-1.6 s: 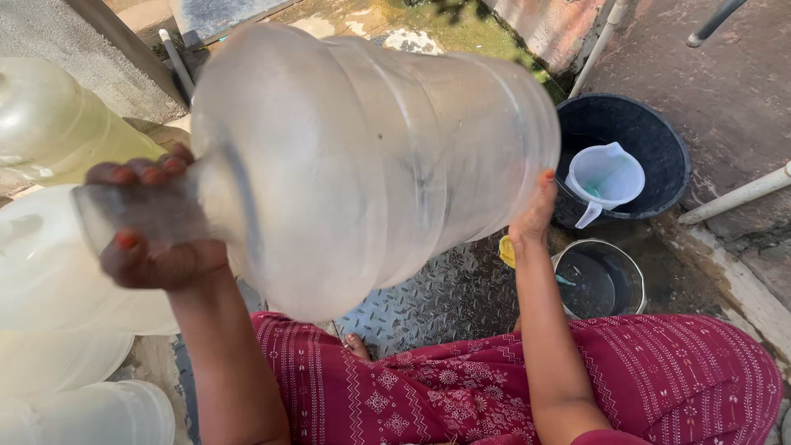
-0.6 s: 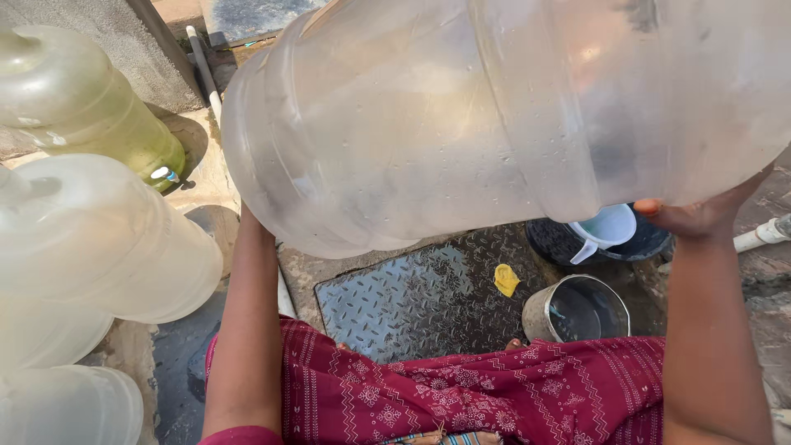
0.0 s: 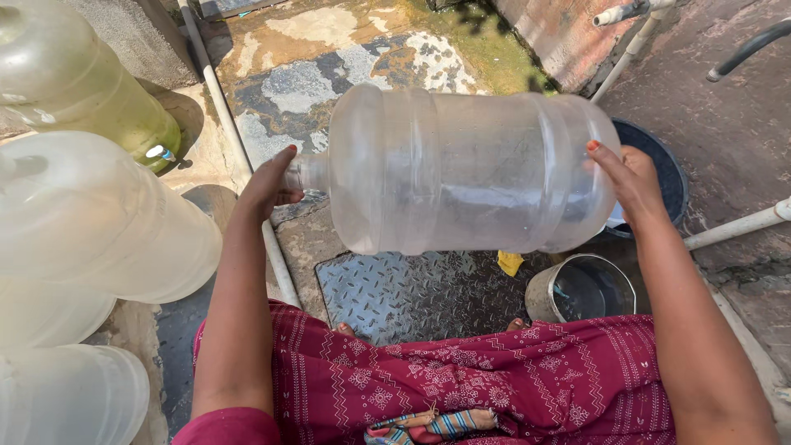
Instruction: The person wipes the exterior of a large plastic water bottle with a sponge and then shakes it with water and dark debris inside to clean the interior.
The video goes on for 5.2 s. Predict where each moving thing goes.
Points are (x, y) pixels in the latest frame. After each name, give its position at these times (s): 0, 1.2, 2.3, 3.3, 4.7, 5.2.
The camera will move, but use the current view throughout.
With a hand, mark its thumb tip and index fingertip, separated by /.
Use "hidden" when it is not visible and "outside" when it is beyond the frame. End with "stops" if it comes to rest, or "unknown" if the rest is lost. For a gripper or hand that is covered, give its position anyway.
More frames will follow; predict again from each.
large clear plastic water bottle: (463, 171) (520, 90) (505, 107) (509, 109) (446, 229) (540, 100)
left hand: (292, 148)/(301, 161) (245, 123)/(254, 120) (246, 112)/(257, 121) (246, 112)/(263, 117) (315, 156)/(297, 169) (243, 126)/(266, 120)
right hand: (591, 146)/(588, 163) (716, 132)/(676, 92) (678, 143)/(632, 121) (687, 144)/(629, 124) (554, 190)/(546, 204) (735, 141)/(692, 118)

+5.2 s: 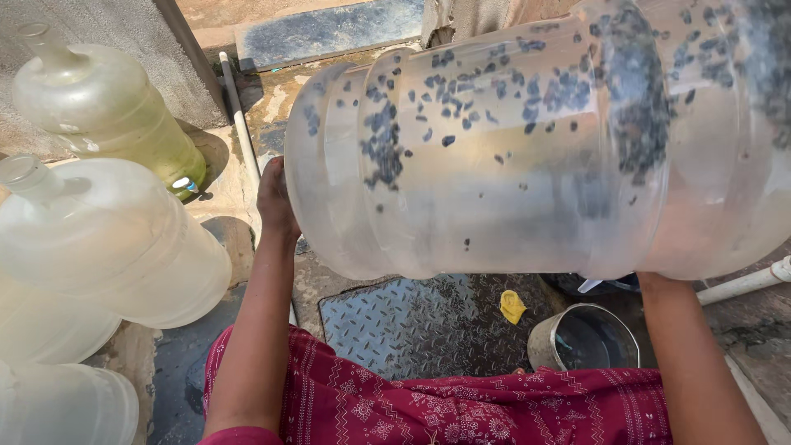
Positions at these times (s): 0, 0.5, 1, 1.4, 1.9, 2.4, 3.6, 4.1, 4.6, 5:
large clear plastic water bottle: (538, 148) (472, 242) (534, 145) (485, 194) (533, 124) (482, 193) (457, 253) (475, 234) stops
left hand: (271, 159)/(291, 155) (338, 193)/(326, 222) (284, 147)/(286, 144) (308, 169)/(314, 196) (287, 162)/(287, 148) (308, 177)/(316, 198) (310, 197)/(309, 210) (316, 193)/(310, 199) stops
right hand: (715, 192)/(676, 170) (590, 204)/(581, 216) (725, 180)/(678, 143) (655, 177)/(608, 182) (758, 183)/(708, 135) (660, 184)/(605, 180) (596, 205)/(561, 220) (617, 189)/(582, 202) (603, 191)/(576, 208) (599, 192)/(573, 216)

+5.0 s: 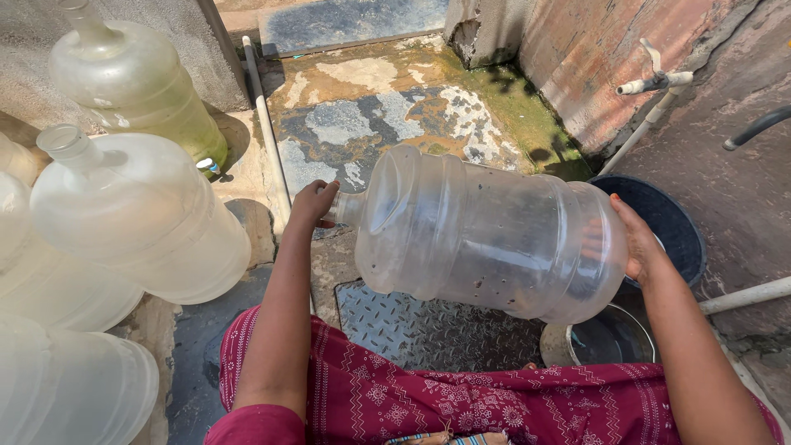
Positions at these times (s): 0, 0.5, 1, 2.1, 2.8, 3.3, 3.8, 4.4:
large clear plastic water bottle: (486, 232) (477, 237) (482, 229) (479, 221) stops
left hand: (338, 183)/(332, 191) (331, 188)/(323, 197) stops
right hand: (618, 198)/(590, 220) (600, 198)/(582, 218) (596, 193)/(587, 203) (592, 201)/(587, 212) (588, 204)/(585, 215) (588, 204)/(587, 218) (591, 200)/(586, 214) (616, 207)/(594, 213)

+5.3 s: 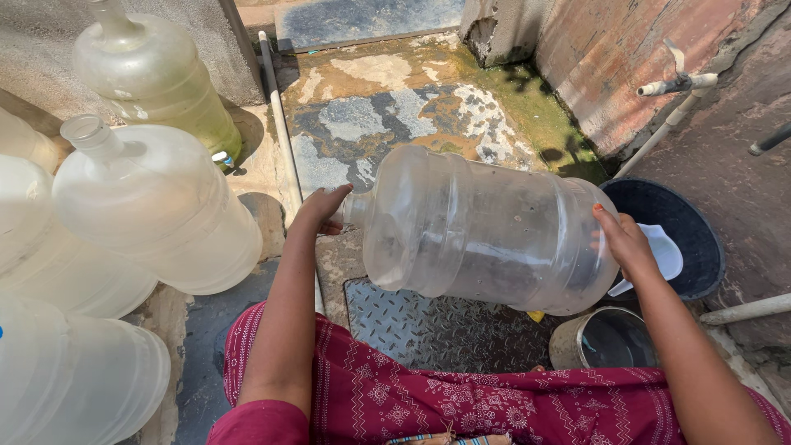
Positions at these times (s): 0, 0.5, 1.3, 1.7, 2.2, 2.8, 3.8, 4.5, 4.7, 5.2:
large clear plastic water bottle: (487, 230) (517, 173) (493, 247) (582, 135) (501, 250) (527, 152) (560, 143) (578, 119) (574, 145) (480, 248)
left hand: (351, 189)/(328, 200) (345, 168)/(338, 169) (358, 198)/(346, 218) (306, 140)/(318, 141) (362, 192)/(346, 217) (311, 144)/(321, 154) (308, 150)/(322, 151) (299, 143)/(302, 125) (296, 136)/(308, 134) (344, 184)/(326, 202)
right hand: (598, 210)/(599, 221) (662, 184)/(678, 152) (600, 212)/(597, 229) outside/(760, 139) (598, 211)/(603, 237) (731, 192)/(665, 165) (774, 189)/(725, 151) (778, 192)/(742, 149) (747, 201)/(710, 163) (593, 221)/(585, 236)

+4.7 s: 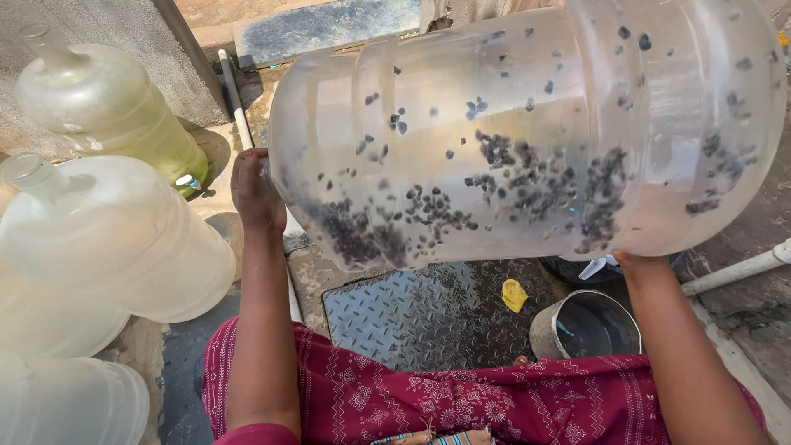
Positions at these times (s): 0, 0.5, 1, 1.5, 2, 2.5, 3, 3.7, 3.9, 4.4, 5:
large clear plastic water bottle: (522, 136) (452, 246) (498, 133) (455, 246) (506, 135) (404, 240) (433, 250) (472, 121) (455, 194) (447, 168) (438, 208)
left hand: (249, 154)/(262, 150) (310, 196)/(296, 216) (256, 160)/(252, 152) (309, 188)/(300, 208) (231, 158)/(240, 153) (363, 172)/(343, 161) (477, 213)/(460, 163) (259, 163)/(272, 156) (299, 173)/(324, 169) (284, 206)/(284, 134) (341, 166)/(311, 160)
right hand: (692, 175)/(656, 142) (558, 208)/(555, 224) (664, 177)/(634, 152) (566, 199)/(552, 210) (668, 180)/(624, 149) (545, 196)/(528, 207) (433, 208)/(457, 171) (684, 111)/(673, 83) (605, 187)/(587, 186) (625, 186)/(612, 175) (591, 215)/(561, 238)

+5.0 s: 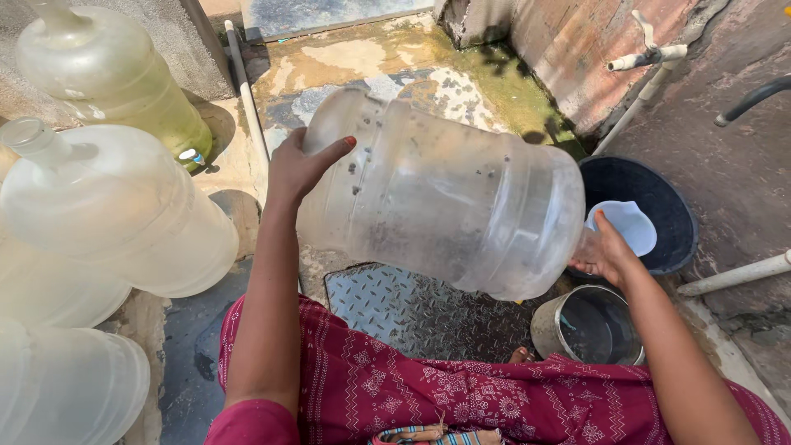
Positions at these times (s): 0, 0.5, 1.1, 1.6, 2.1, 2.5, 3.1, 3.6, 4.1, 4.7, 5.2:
large clear plastic water bottle: (445, 198) (516, 116) (447, 247) (533, 120) (457, 227) (528, 104) (470, 183) (480, 152) (469, 159) (446, 220) (456, 199)
left hand: (350, 149)/(318, 141) (289, 185)/(267, 80) (364, 182)/(328, 186) (340, 229)/(302, 115) (359, 181)/(334, 201) (351, 174)/(300, 94) (349, 169)/(327, 144) (351, 168)/(322, 126) (315, 167)/(312, 131) (304, 146)/(302, 180) (259, 153)/(263, 157)
right hand: (600, 214)/(567, 236) (739, 169)/(711, 153) (584, 233)/(576, 247) (766, 162)/(713, 152) (615, 210)/(603, 231) (776, 147)/(750, 116) (648, 188)/(628, 198) (672, 172)/(622, 177) (683, 179)/(647, 182) (647, 191)/(599, 226) (653, 184)/(614, 209)

